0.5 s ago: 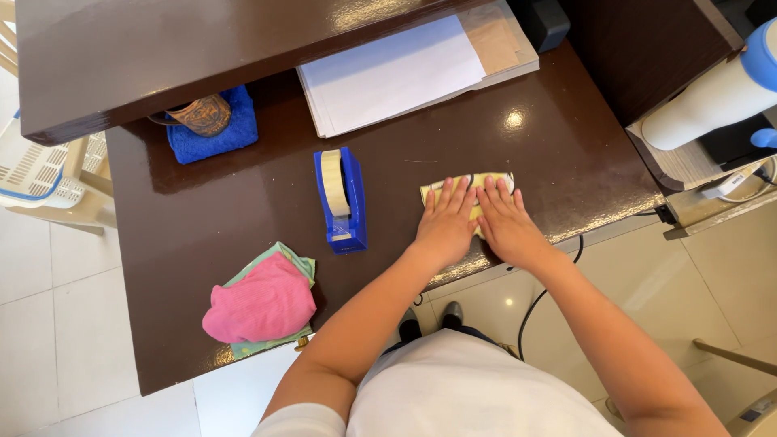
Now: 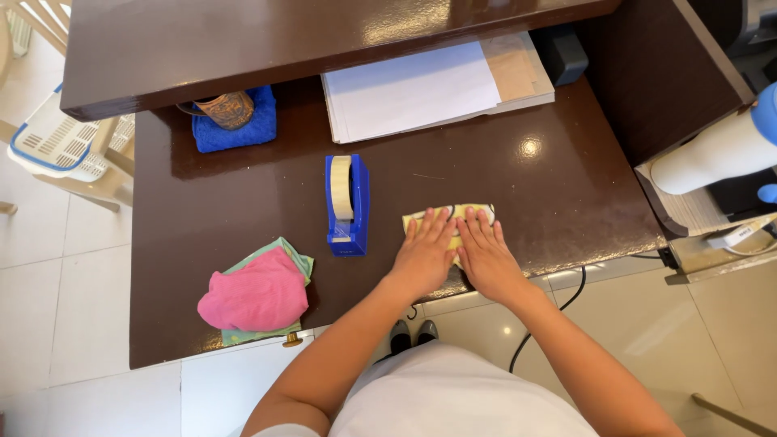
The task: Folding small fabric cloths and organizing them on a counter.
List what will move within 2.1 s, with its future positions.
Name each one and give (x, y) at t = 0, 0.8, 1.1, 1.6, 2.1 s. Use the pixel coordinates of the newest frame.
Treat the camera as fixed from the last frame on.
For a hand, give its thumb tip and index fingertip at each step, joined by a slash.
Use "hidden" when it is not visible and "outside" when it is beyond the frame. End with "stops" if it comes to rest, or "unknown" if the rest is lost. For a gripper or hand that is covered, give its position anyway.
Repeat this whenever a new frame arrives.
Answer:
yellow patterned cloth: (452, 229) (440, 145) (442, 158) (433, 218) (406, 241)
left hand: (453, 251)/(452, 221) (443, 160)/(438, 136) (443, 175)/(440, 150) (432, 241)/(431, 210) (398, 262)/(405, 231)
right hand: (461, 250)/(461, 220) (451, 158)/(447, 135) (452, 173)/(449, 150) (443, 238)/(442, 209) (412, 261)/(416, 231)

